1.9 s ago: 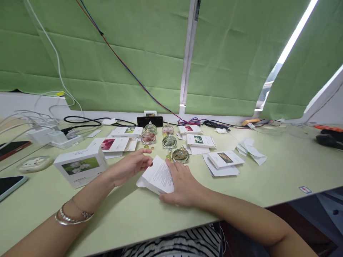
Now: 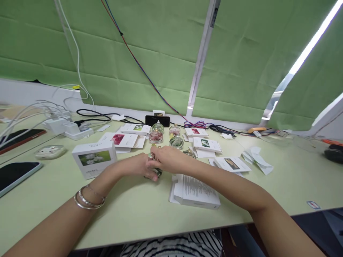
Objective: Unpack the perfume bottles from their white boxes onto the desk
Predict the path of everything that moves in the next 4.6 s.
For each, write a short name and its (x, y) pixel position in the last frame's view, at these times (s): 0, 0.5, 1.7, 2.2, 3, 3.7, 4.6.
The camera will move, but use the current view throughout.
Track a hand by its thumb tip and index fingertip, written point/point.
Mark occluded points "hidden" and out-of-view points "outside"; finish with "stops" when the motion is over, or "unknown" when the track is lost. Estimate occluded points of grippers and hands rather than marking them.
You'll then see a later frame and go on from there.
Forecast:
white perfume box with dark green gardenia picture: (195, 191) (195, 191) (195, 191) (195, 191) (195, 191) (195, 191) (167, 159)
round glass perfume bottle with green label: (155, 170) (152, 167) hidden (150, 165) (146, 165) (156, 150) hidden
right hand: (145, 164)/(153, 159) (161, 151)/(160, 151) (153, 140)/(149, 143) (160, 155)/(157, 153) (179, 148)/(172, 151) (184, 163)/(178, 159) (166, 172)/(182, 136)

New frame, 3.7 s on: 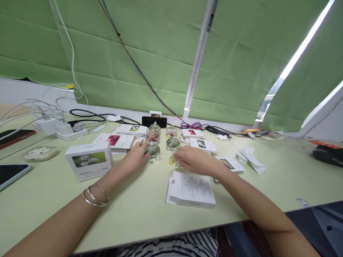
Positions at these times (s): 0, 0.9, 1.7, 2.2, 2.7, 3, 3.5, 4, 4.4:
white perfume box with dark green gardenia picture: (193, 190) (163, 159) (176, 176) (183, 178) (236, 177) (190, 145) (177, 152) (177, 156) (221, 150)
white cardboard insert: hidden (160, 159) (166, 170) (170, 176) (170, 183) (179, 198) stops
left hand: (149, 154)/(149, 143) (158, 149)/(164, 141) (162, 171)/(162, 170) (175, 174)/(169, 181) (163, 167)/(155, 172) (169, 168)/(165, 152) unknown
right hand: (181, 164)/(174, 160) (162, 173)/(179, 137) (185, 182)/(170, 163) (188, 189)/(178, 162) (239, 191)/(233, 152) (200, 139)/(189, 133) (193, 147)/(187, 142) (192, 152)/(188, 150) (223, 144)/(221, 136)

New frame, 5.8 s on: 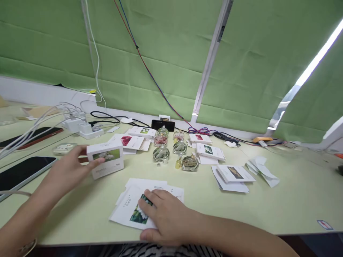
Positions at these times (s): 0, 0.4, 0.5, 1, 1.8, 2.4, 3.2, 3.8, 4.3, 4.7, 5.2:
white perfume box with dark green gardenia picture: (140, 207) (88, 180) (84, 176) (100, 161) stops
white perfume box with light green jasmine picture: (106, 158) (117, 159) (120, 160) (140, 163) (184, 179) (187, 180) (185, 190) (224, 173) (191, 137) (197, 139) (171, 138)
white cardboard insert: (170, 193) (127, 169) (127, 165) (120, 168) (102, 173) stops
right hand: (136, 246)/(140, 201) (82, 195)/(92, 177) (80, 188)/(88, 170) (157, 199)/(161, 159) (176, 210)/(181, 164) (177, 208)/(184, 162) (178, 220)/(180, 172) (225, 196)/(224, 158) (197, 144)/(191, 139) (198, 147)/(194, 144) (179, 183)/(175, 173)

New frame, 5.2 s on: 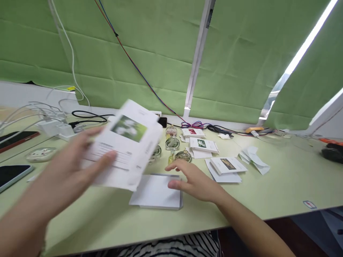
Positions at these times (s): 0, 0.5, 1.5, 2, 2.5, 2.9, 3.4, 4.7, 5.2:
white perfume box with light green jasmine picture: (151, 136) (114, 137) (206, 174) (206, 194) (199, 185) (199, 185) (218, 204) (113, 218) (91, 212)
round glass perfume bottle with white flower label: hidden hidden (155, 191) (155, 191) (155, 180) (242, 155) (308, 170) (271, 169) (179, 187)
white cardboard insert: (156, 192) (153, 192) hidden hidden (141, 214) (152, 213) (152, 213) (144, 197) (136, 194)
silver perfume cap: (136, 188) (136, 188) (136, 188) (136, 188) (140, 167) (236, 133) (314, 138) (269, 140) (179, 170)
right hand: (167, 184)/(164, 173) (156, 218)/(155, 175) (227, 172)/(222, 165) (206, 178)/(198, 168) (147, 199)/(152, 163) (241, 163)/(245, 141) (322, 181)/(313, 150) (276, 176)/(270, 150) (176, 197)/(179, 169)

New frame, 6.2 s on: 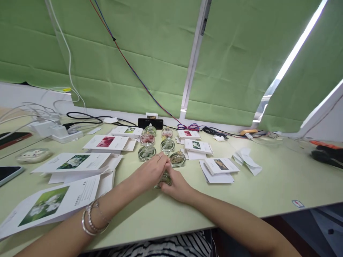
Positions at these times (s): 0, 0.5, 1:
silver perfume cap: (165, 166) (149, 146) hidden
left hand: (165, 163)/(167, 168) (153, 141)/(152, 146) (150, 174)/(151, 177)
right hand: (162, 185)/(159, 173) (161, 188)/(160, 178) (164, 186)/(163, 179)

